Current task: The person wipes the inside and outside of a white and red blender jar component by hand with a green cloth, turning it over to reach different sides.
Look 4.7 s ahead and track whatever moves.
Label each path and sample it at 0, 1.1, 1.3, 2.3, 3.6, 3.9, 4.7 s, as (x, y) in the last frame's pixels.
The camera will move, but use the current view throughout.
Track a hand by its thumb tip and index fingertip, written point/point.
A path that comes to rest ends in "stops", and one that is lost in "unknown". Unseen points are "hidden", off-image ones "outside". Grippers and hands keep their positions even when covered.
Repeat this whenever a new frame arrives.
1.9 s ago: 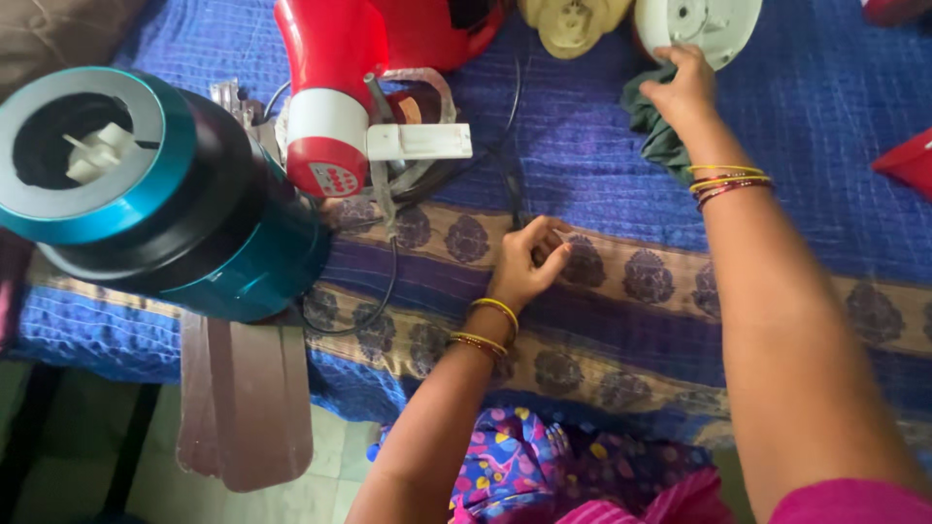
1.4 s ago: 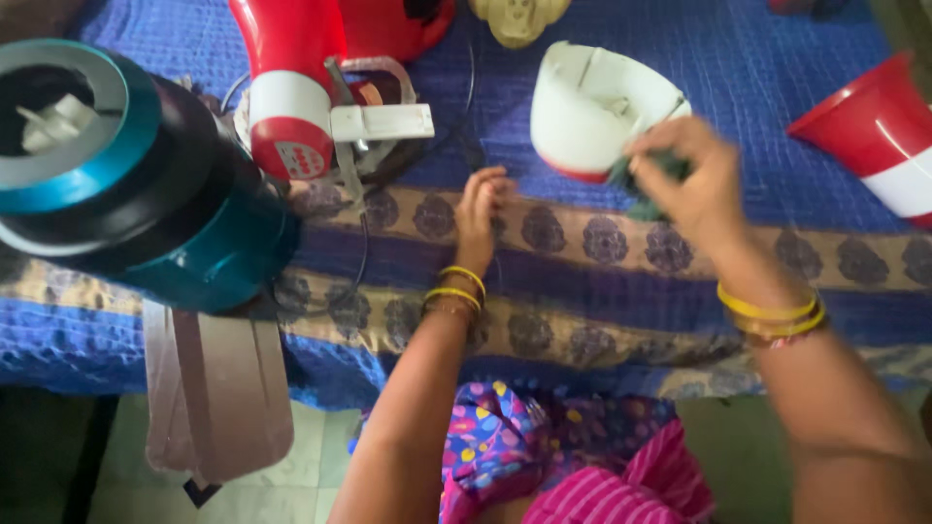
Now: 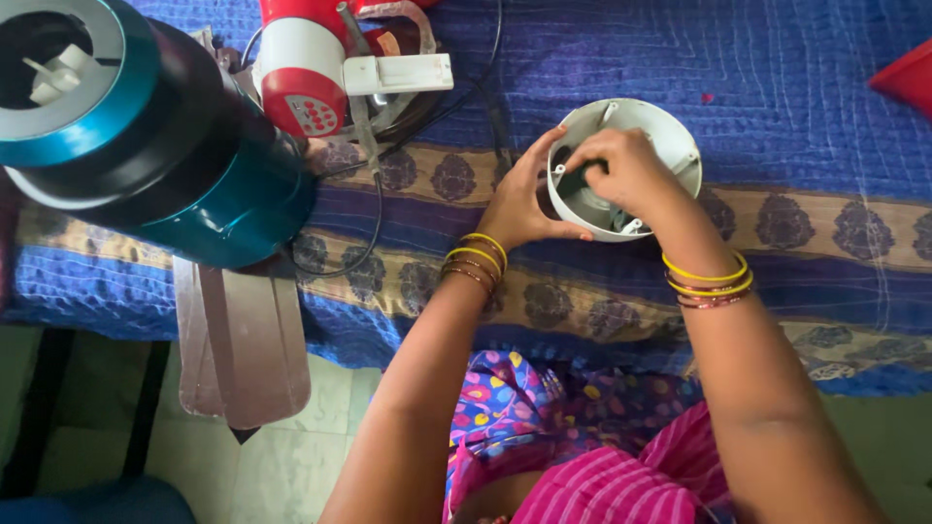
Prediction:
green cloth: (585, 192) (583, 176) (579, 186) (596, 171) (603, 136) (579, 172) (709, 113)
white and red plastic blender component: (623, 170) (630, 173) (625, 173) (626, 174) (610, 173) (623, 168) (662, 197)
left hand: (588, 241)/(560, 125) (587, 244)/(565, 122) (588, 251)/(562, 120) (593, 240)/(568, 120) (591, 235)/(561, 123) (590, 239)/(560, 123) (590, 214)/(562, 124)
right hand: (590, 176)/(566, 167) (588, 185)/(582, 163) (588, 187)/(573, 181) (621, 159)/(589, 155) (619, 142)/(612, 112) (595, 186)/(576, 162) (752, 106)/(723, 84)

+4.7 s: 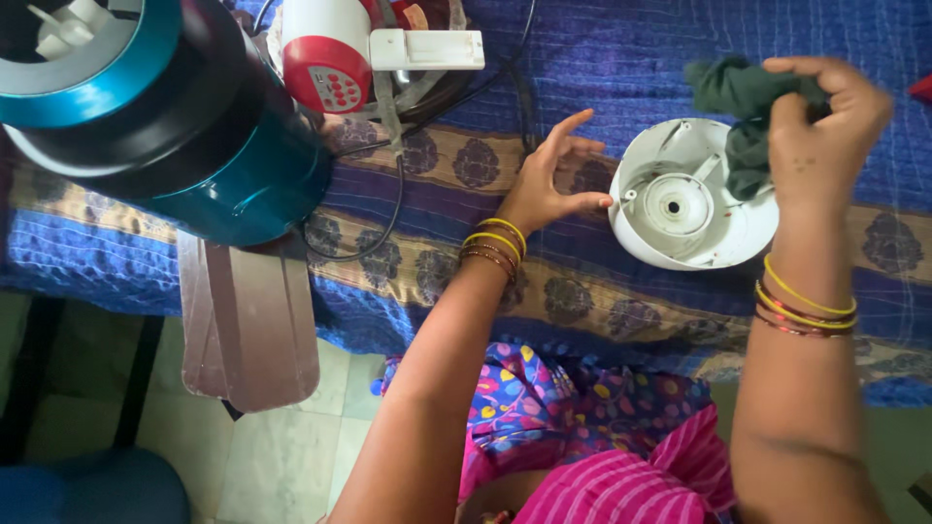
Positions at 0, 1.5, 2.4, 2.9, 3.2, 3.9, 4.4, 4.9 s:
green cloth: (750, 111) (656, 174) (663, 189) (632, 172) (698, 141) (652, 231) (662, 182) (667, 182)
white and red plastic blender component: (692, 195) (678, 211) (644, 229) (652, 224) stops
left hand: (613, 208)/(591, 110) (591, 158)/(598, 141) (590, 169)/(601, 145) (598, 182)/(601, 165) stops
right hand: (797, 107)/(769, 80) (663, 223)/(635, 193) (694, 205)/(685, 178) (644, 197)/(625, 179) (716, 160)/(719, 139) (663, 234)/(638, 216) (691, 207)/(665, 195) (670, 211)/(667, 210)

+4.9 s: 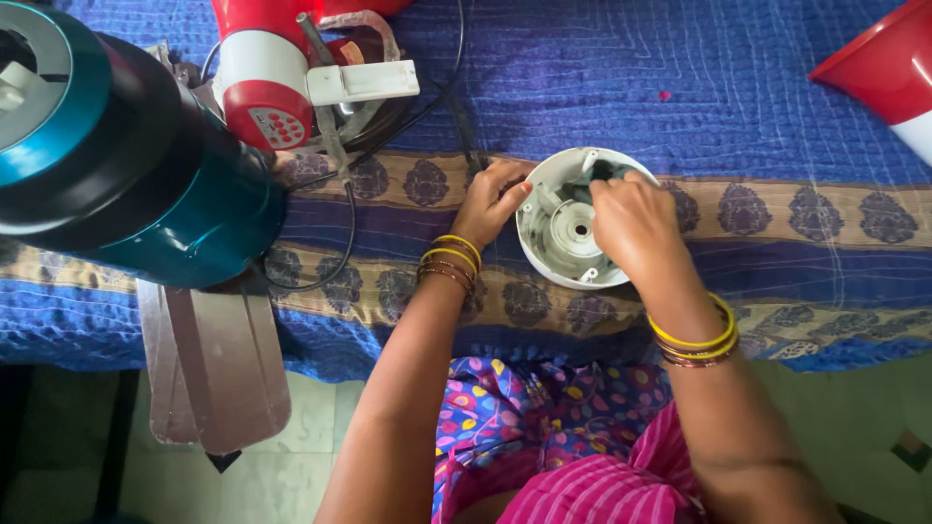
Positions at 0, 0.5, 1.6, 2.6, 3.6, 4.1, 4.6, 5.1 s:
green cloth: (600, 178) (560, 211) (565, 224) (775, 236) (576, 190) (582, 163) (578, 175) (573, 152)
white and red plastic blender component: (588, 218) (586, 215) (582, 221) (579, 217) (575, 242) (575, 241) (581, 237) (580, 248)
left hand: (530, 186)/(539, 169) (524, 188)/(537, 168) (526, 187)/(537, 170) (594, 295)/(588, 251) (533, 215)/(544, 245) (526, 221)/(534, 237) (538, 220)/(543, 242) (549, 216)/(549, 237)
right hand: (606, 203)/(605, 204) (602, 207)/(575, 194) (611, 214)/(579, 215) (829, 246)/(848, 190) (571, 203)/(583, 160) (582, 183)/(590, 148) (584, 149)/(575, 135) (571, 182)/(569, 151)

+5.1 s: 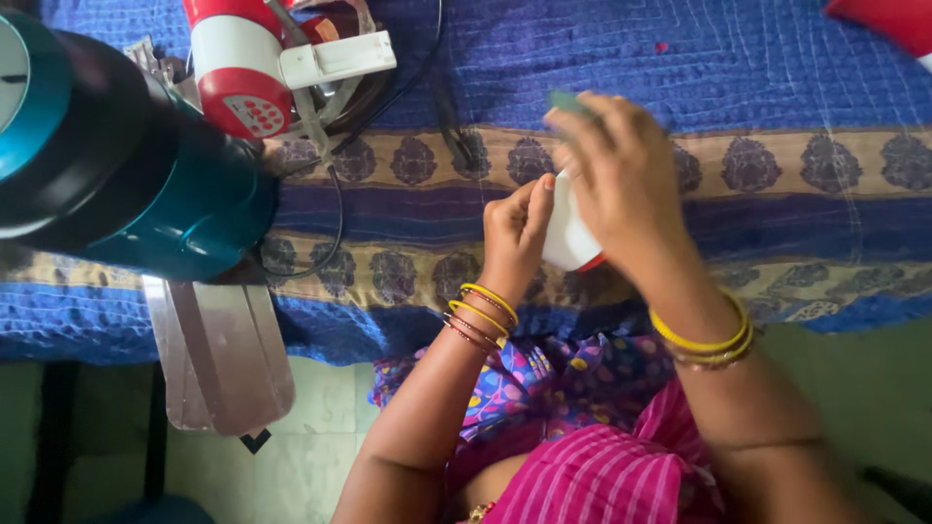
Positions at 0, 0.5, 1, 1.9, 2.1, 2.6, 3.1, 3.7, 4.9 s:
green cloth: (568, 108) (597, 130) (568, 139) (594, 131) (601, 122) (552, 165) (558, 133) (557, 124) (550, 139)
white and red plastic blender component: (585, 213) (604, 200) (581, 218) (598, 207) (594, 206) (558, 225) (536, 205) (540, 203) (555, 178)
left hand: (550, 180)/(553, 202) (536, 195)/(537, 224) (550, 187)/(553, 210) (542, 206)/(548, 218) (534, 210)/(538, 185) (503, 174)/(493, 223) (468, 149)/(479, 190) (465, 169)/(484, 205) (470, 158)/(502, 187)
right hand: (567, 142)/(564, 107) (601, 94)/(579, 99) (571, 154)/(551, 128) (616, 98)/(582, 100) (636, 101)/(598, 100) (588, 171)/(585, 136) (566, 171)/(570, 122) (575, 140)/(562, 116) (532, 206)/(508, 167)

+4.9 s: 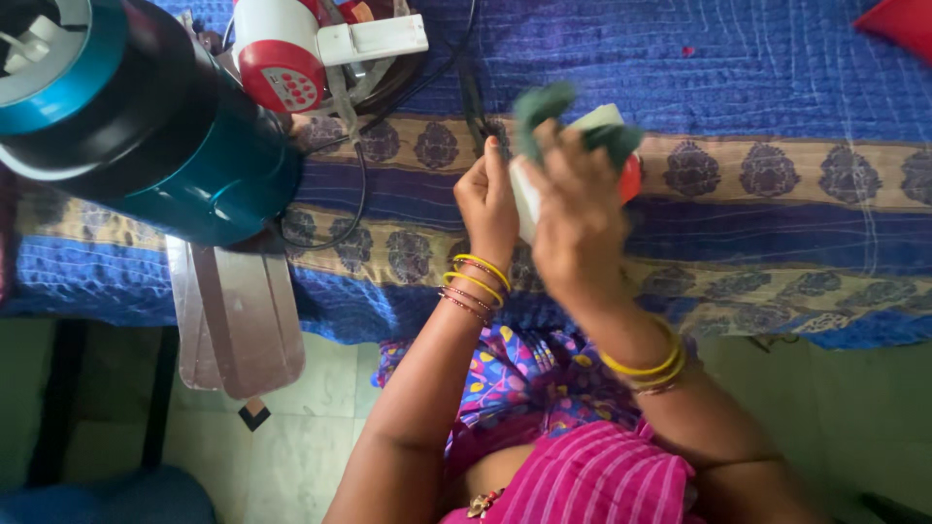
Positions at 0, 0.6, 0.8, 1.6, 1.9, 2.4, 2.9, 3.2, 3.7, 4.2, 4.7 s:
green cloth: (575, 128) (627, 136) (598, 104) (616, 117) (527, 182) (609, 127) (611, 124) (661, 193) (628, 158) (570, 179) (641, 192)
white and red plastic blender component: (574, 172) (566, 184) (555, 184) (556, 173) (568, 156) (552, 172) (566, 174) (566, 171) (564, 198) (592, 170) (570, 176)
left hand: (492, 147)/(521, 178) (480, 156)/(499, 197) (474, 155)/(495, 195) (469, 150)/(493, 194) (472, 152)/(506, 176) (472, 149)/(494, 188) (494, 152)/(513, 191) (470, 160)/(491, 189) (543, 180)/(527, 215) (531, 161)/(534, 200) (498, 166)/(496, 207)
right hand: (553, 194)/(532, 153) (640, 117)/(623, 97) (605, 168)/(594, 134) (613, 180)/(608, 143) (550, 231)/(519, 216) (599, 199)/(585, 170) (629, 159)/(623, 133) (685, 169)/(675, 145) (608, 217)/(614, 189) (543, 222)/(550, 183) (632, 125)/(620, 109)

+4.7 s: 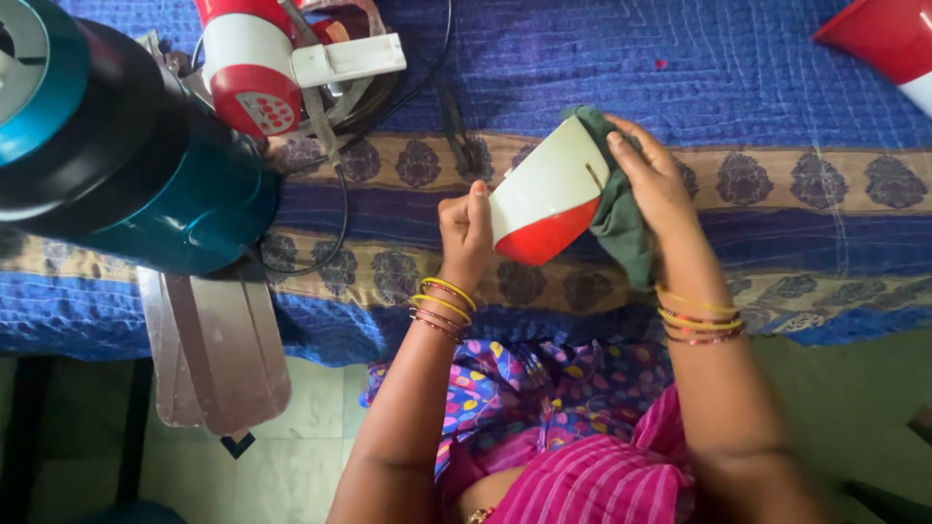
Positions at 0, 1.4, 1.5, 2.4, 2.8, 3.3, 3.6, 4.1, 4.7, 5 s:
green cloth: (620, 204) (570, 186) (556, 191) (557, 203) (571, 203) (577, 220) (618, 257) (621, 211) (617, 214) (613, 225)
white and red plastic blender component: (550, 191) (523, 188) (517, 190) (537, 178) (549, 181) stops
left hand: (479, 184)/(479, 224) (461, 178)/(466, 216) (453, 174)/(466, 205) (526, 141)/(509, 157) (545, 157)/(527, 173) (549, 158)/(528, 181) (533, 155)/(516, 184) (552, 157)/(524, 191) (555, 166)/(525, 200) (555, 168)/(527, 200)
right hand: (608, 139)/(595, 124) (564, 124)/(558, 93) (560, 145)/(558, 110) (540, 219)/(551, 187) (560, 214)/(570, 185) (570, 226)/(574, 197) (588, 255)/(606, 226) (597, 205)/(618, 197) (594, 211)/(609, 200) (599, 223)/(609, 207)

